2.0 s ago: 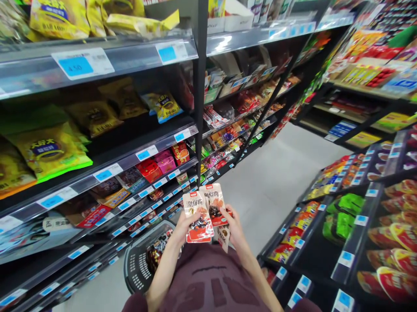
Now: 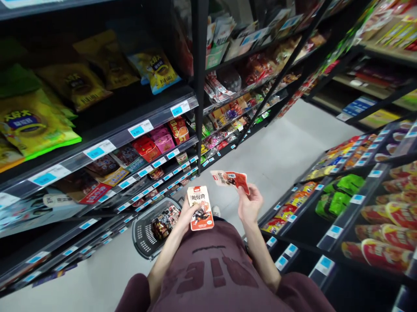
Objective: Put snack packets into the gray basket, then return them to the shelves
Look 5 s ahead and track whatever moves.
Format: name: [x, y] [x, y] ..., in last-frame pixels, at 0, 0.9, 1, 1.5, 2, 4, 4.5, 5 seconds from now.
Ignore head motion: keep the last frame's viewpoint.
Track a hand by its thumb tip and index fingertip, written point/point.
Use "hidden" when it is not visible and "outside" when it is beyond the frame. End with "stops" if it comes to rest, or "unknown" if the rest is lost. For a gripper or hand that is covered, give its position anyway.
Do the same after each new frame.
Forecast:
stack of red-and-white snack packets: [200, 209] [199, 208] [199, 208] [200, 211] [202, 212] [213, 226] [179, 234] [152, 247]
left hand: [201, 204]/[194, 191] [203, 205]/[202, 195] [204, 205]/[203, 194] [192, 196]/[190, 184] [200, 193]/[200, 189] [209, 228]/[205, 206] [173, 249]/[176, 227] [157, 250]/[157, 243]
right hand: [240, 188]/[244, 188] [226, 197]/[224, 192] [223, 191]/[220, 187] [200, 206]/[200, 200] [201, 208]/[199, 202] [217, 229]/[213, 225] [192, 247]/[189, 235] unknown

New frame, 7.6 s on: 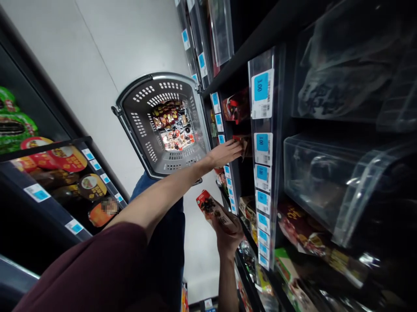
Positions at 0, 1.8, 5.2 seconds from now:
stack of red-and-white snack packets: [216, 213] [246, 166] hidden
right hand: [214, 215]/[222, 213] [243, 167]/[241, 169] unknown

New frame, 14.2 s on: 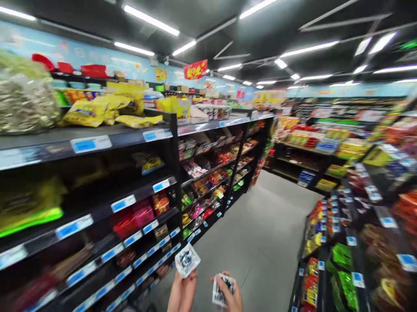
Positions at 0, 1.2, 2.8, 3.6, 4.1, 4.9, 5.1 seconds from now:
small white braised egg packet: [187, 260] [153, 295] hidden hidden hidden hidden hidden
small white braised egg packet: [223, 290] [203, 302] outside hidden hidden [192, 294] [189, 292]
left hand: [187, 265]/[185, 261] [159, 298]/[151, 287] unknown
right hand: [218, 276]/[221, 275] [194, 295]/[200, 290] outside/[194, 307] unknown

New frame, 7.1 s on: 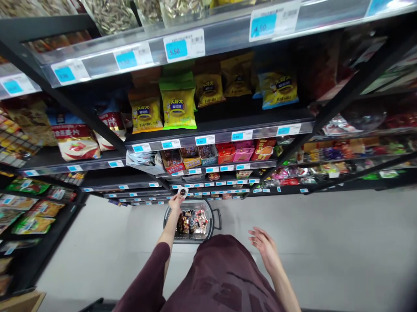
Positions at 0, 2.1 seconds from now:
left hand: [180, 193]/[181, 194] [214, 240]/[214, 242]
right hand: [256, 233]/[255, 230] [209, 212]/[211, 212]

